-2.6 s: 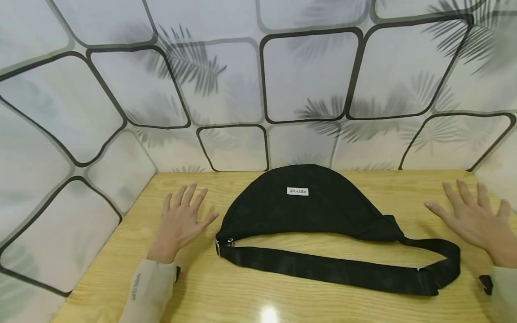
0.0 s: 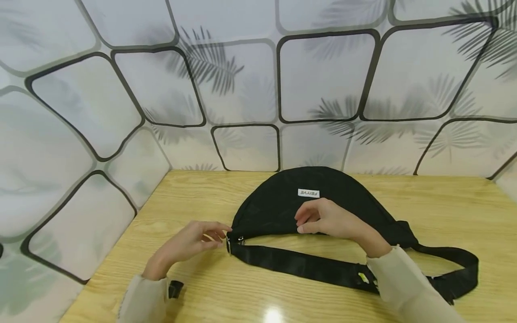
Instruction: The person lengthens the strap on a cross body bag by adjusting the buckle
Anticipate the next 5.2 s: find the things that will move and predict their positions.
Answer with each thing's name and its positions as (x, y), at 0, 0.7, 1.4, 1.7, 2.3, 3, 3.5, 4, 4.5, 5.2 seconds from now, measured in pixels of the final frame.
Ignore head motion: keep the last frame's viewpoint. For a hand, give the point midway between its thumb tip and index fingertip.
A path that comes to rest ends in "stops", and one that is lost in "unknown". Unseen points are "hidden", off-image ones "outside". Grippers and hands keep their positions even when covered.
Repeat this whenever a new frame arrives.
left hand: (227, 237) (228, 241) (233, 238) (237, 235) (241, 237) (245, 232) (247, 233) (248, 230) (251, 232) (250, 236)
right hand: (296, 226) (272, 242) (261, 246) (257, 246) (257, 238) (254, 234) (251, 232) (248, 230) (251, 233) (253, 235)

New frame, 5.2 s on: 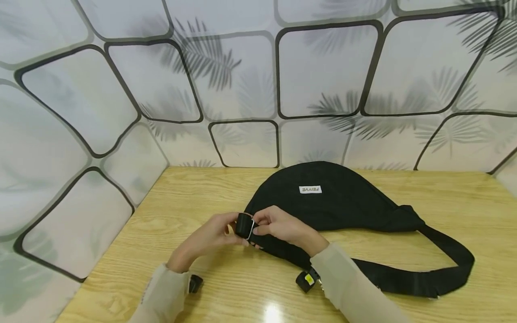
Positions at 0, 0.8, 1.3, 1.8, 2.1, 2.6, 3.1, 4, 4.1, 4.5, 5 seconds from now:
right hand: (253, 233) (259, 231) (267, 231) (258, 225) (254, 219) (243, 228) (246, 232) (262, 227) (264, 226) (272, 225) (282, 227)

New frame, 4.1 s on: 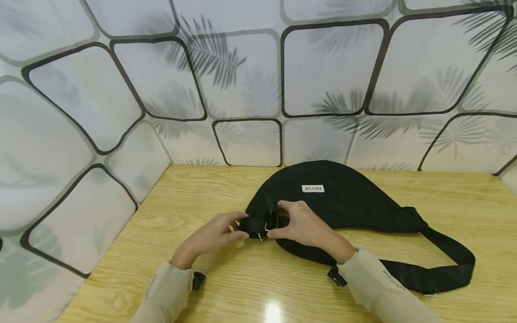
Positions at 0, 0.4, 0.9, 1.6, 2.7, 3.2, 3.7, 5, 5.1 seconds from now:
left hand: (250, 226) (249, 225) (249, 224) (248, 224) (247, 224) (247, 223) (281, 222) (307, 222) (309, 220)
right hand: (268, 225) (276, 224) (285, 225) (299, 226) (323, 228) (322, 228) (316, 224) (319, 214) (319, 214)

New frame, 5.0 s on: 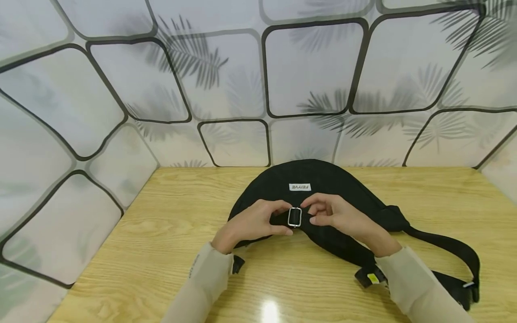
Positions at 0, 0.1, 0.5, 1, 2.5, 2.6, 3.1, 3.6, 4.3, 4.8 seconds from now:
right hand: (306, 213) (306, 214) (307, 218) (307, 222) (307, 225) (310, 225) (311, 224) (307, 221) (303, 215) (298, 216)

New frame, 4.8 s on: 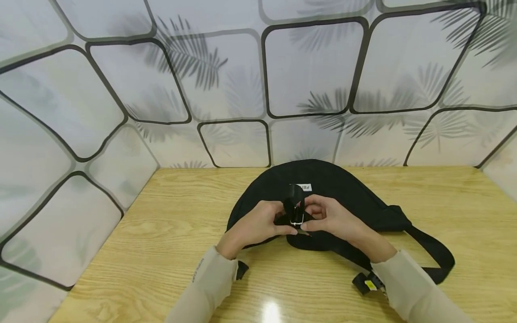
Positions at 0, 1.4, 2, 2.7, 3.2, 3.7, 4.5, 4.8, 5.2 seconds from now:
left hand: (295, 225) (291, 222) (280, 223) (263, 224) (252, 227) (271, 223) (317, 225) (314, 224) (318, 216)
right hand: (299, 217) (306, 218) (315, 219) (322, 219) (326, 224) (321, 222) (318, 222) (321, 220) (329, 218)

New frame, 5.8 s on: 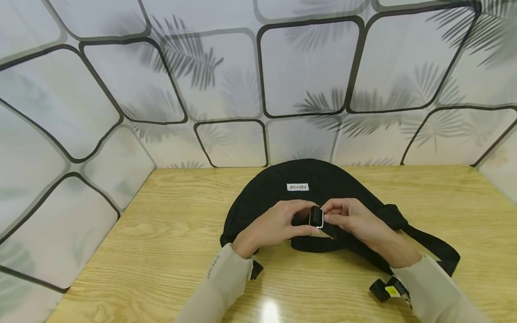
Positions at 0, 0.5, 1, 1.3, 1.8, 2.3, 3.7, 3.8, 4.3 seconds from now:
left hand: (320, 220) (313, 215) (320, 222) (317, 221) (313, 223) (316, 230) (311, 228) (312, 227) (310, 224)

